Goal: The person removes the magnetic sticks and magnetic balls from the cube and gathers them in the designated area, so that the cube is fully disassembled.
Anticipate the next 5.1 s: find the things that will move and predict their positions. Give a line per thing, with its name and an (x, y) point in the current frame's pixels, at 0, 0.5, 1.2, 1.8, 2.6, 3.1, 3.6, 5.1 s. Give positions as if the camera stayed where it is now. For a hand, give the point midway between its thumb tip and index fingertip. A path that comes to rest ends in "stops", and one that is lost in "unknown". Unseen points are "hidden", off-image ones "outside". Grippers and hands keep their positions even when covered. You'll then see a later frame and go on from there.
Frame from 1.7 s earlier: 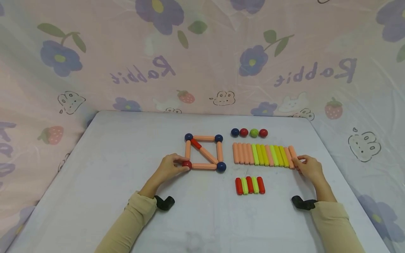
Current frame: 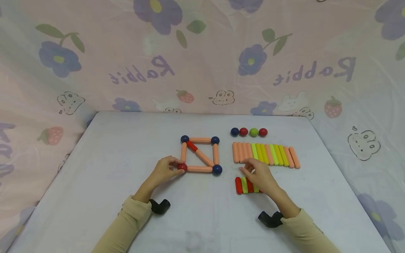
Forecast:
dark blue magnetic ball: (217, 170) (217, 169) (217, 168) (217, 168) (217, 167) (220, 167) (233, 156) (274, 134)
right hand: (242, 168) (221, 169) (214, 170) (215, 170) (214, 171) (216, 170) (231, 156) (276, 134)

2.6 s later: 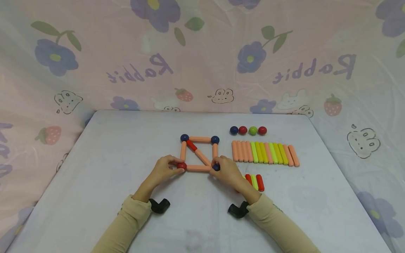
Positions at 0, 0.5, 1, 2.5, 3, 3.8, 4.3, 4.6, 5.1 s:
dark blue magnetic ball: (216, 167) (219, 166) (232, 156) (273, 133) (273, 131) stops
right hand: (213, 171) (215, 169) (231, 156) (276, 132) (276, 130) (275, 129) (277, 129) (266, 136) (237, 151)

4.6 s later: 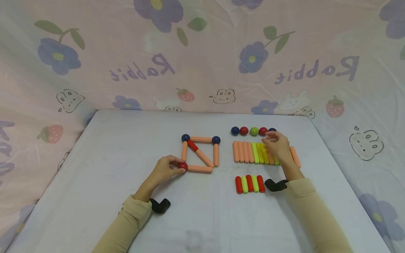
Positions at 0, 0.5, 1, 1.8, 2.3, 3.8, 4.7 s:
long peach magnetic stick: (200, 169) (200, 169) (200, 169) (198, 169) (198, 169) (227, 162) (267, 159)
right hand: (267, 137) (238, 152) (211, 167) (191, 170) (188, 169) (221, 158) (263, 150)

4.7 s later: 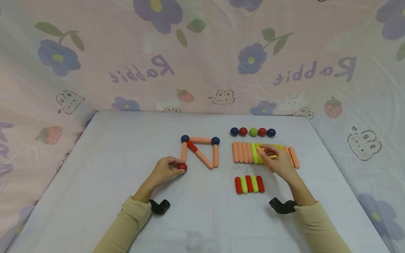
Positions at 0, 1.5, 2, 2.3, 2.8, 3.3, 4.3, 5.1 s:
long peach magnetic stick: (266, 160) (302, 159) (299, 158) (297, 157) stops
right hand: (262, 150) (304, 151) (301, 151) (300, 151) (296, 150) (287, 151) (224, 151) (219, 145)

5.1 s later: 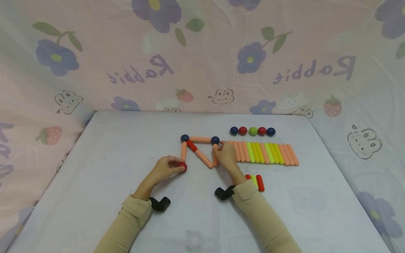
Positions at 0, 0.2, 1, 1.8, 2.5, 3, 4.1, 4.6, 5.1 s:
magnetic stick-and-ball frame: (193, 149) (193, 149) (192, 149) (185, 148) stops
long peach magnetic stick: (215, 155) (216, 155) (217, 151) (213, 150) (225, 149) stops
long peach magnetic stick: (204, 159) (204, 159) (204, 159) (197, 159) stops
left hand: (185, 166) (185, 166) (185, 166) (176, 167) stops
right hand: (219, 145) (218, 147) (219, 150) (215, 143) (223, 139) (225, 141) (213, 146) (197, 152) (192, 151)

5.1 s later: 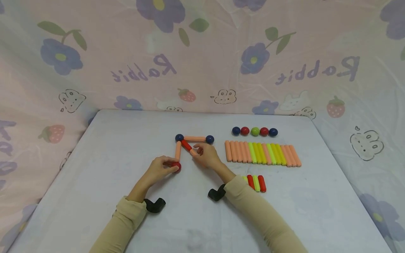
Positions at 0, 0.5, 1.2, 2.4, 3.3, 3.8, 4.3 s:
long peach magnetic stick: (197, 157) (198, 156) (200, 154) (247, 151) (291, 154) (302, 153) (300, 156)
right hand: (194, 151) (195, 153) (198, 152) (247, 148) (293, 148) (305, 149) (304, 151)

